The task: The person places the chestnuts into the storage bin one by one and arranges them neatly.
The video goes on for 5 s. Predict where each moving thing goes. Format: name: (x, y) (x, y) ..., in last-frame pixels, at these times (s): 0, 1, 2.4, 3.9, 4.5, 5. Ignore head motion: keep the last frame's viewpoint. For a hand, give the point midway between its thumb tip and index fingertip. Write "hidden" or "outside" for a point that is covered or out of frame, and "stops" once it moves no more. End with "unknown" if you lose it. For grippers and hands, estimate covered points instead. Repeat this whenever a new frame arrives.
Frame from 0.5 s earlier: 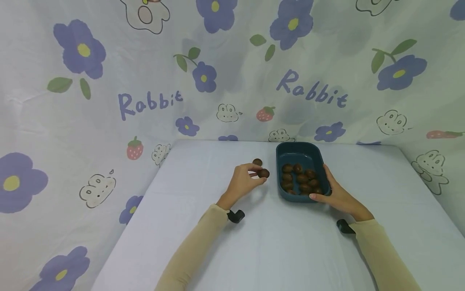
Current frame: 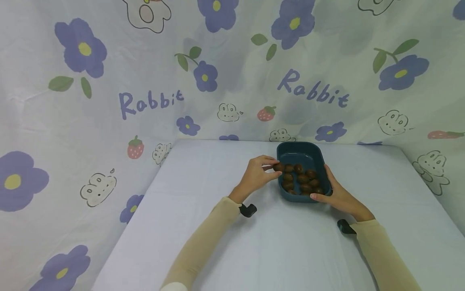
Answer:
brown chestnut: (278, 167) (292, 178) (298, 181) (299, 186) stops
left hand: (273, 169) (291, 183) (294, 188) (249, 157) (251, 162) (250, 162)

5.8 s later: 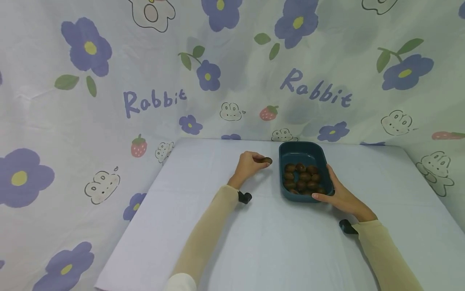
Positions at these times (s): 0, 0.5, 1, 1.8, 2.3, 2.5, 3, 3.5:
brown chestnut: (267, 161) (277, 158) (290, 164) (291, 169) (293, 171) (294, 171) (294, 172) hidden
left hand: (259, 162) (270, 160) (283, 164) (289, 173) (290, 174) (290, 175) (290, 176) (291, 167)

